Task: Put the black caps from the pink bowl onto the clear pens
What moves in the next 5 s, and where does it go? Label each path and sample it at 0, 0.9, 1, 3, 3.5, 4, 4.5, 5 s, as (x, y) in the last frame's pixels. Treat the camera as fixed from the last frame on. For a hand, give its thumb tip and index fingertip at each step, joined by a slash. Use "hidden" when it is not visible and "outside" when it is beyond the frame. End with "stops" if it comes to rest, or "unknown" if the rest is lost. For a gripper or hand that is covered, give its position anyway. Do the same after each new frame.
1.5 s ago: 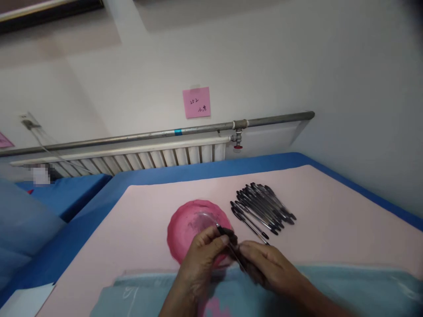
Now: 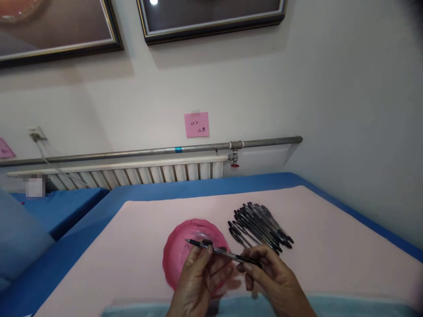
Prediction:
clear pen: (213, 249) (199, 243) (199, 245) hidden (235, 253) (235, 259) stops
black pen cap: (249, 261) (245, 256) (243, 257) (269, 246) hidden hidden hidden hidden
black pen cap: (207, 242) (195, 236) (196, 237) hidden (232, 237) (231, 239) (228, 239) (226, 239)
clear pen with black caps: (243, 243) (243, 243) (243, 243) (243, 243) (243, 243) (252, 253) (242, 252) (242, 252)
left hand: (214, 245)/(208, 246) (200, 237)/(198, 238) (201, 238)/(200, 239) unknown
right hand: (244, 260)/(246, 259) (247, 257)/(245, 251) (248, 257)/(243, 249) (265, 225)/(265, 231) (316, 265)/(311, 275) (276, 281)/(267, 278) (259, 283)/(251, 278) (269, 268)/(259, 267)

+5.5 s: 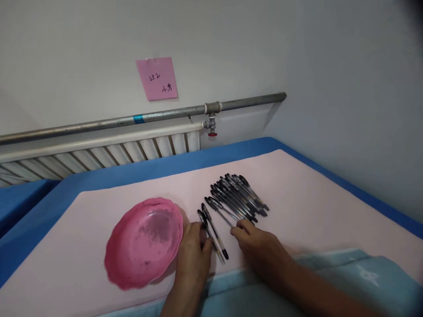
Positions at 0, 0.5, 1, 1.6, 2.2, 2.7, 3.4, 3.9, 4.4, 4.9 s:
clear pen: (211, 238) (212, 238) (213, 238) (213, 238) (213, 238) (214, 235) (219, 230) stops
black pen cap: (202, 217) (202, 216) (204, 216) (204, 216) (204, 216) (204, 213) stops
clear pen with black caps: (215, 232) (215, 232) (215, 232) (215, 232) (215, 232) (218, 229) (221, 225) stops
clear pen with black caps: (222, 216) (221, 224) (221, 227) (222, 228) (222, 228) (222, 228) (224, 224) stops
clear pen with black caps: (229, 211) (229, 211) (229, 211) (229, 215) (225, 220) stops
left hand: (209, 237)/(210, 227) (208, 235)/(211, 224) (209, 236)/(211, 221) (210, 242)/(213, 225) (214, 248)/(212, 224) (219, 259)/(215, 225) (219, 249)/(216, 221) (218, 247)/(216, 221) stops
right hand: (250, 240)/(235, 238) (243, 248)/(232, 251) (238, 250)/(229, 250) (252, 238)/(239, 233) (242, 244)/(231, 238) (238, 252)/(227, 238) (242, 244)/(231, 237) (244, 239)/(232, 229) (242, 245)/(226, 230) (248, 252)/(232, 238)

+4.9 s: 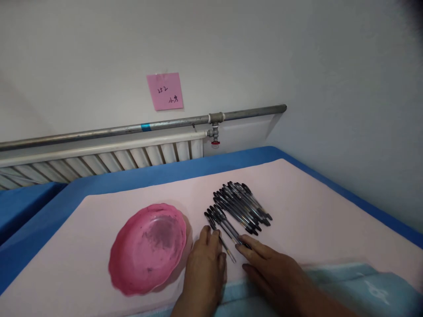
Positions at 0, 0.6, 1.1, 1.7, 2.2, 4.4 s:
pink bowl: (148, 248) (148, 248) (148, 248) (148, 248) (148, 248) (145, 237)
pile of capped pens: (243, 207) (243, 207) (243, 207) (242, 205) (240, 204) (249, 219)
left hand: (218, 254)/(219, 229) (219, 247)/(221, 229) (216, 241)/(220, 227) (210, 244)/(212, 225) (211, 246)/(213, 227) (150, 267)/(158, 248)
right hand: (251, 262)/(234, 247) (253, 255)/(235, 242) (250, 248)/(236, 240) (263, 228)/(252, 217) (241, 226)/(233, 211) outside

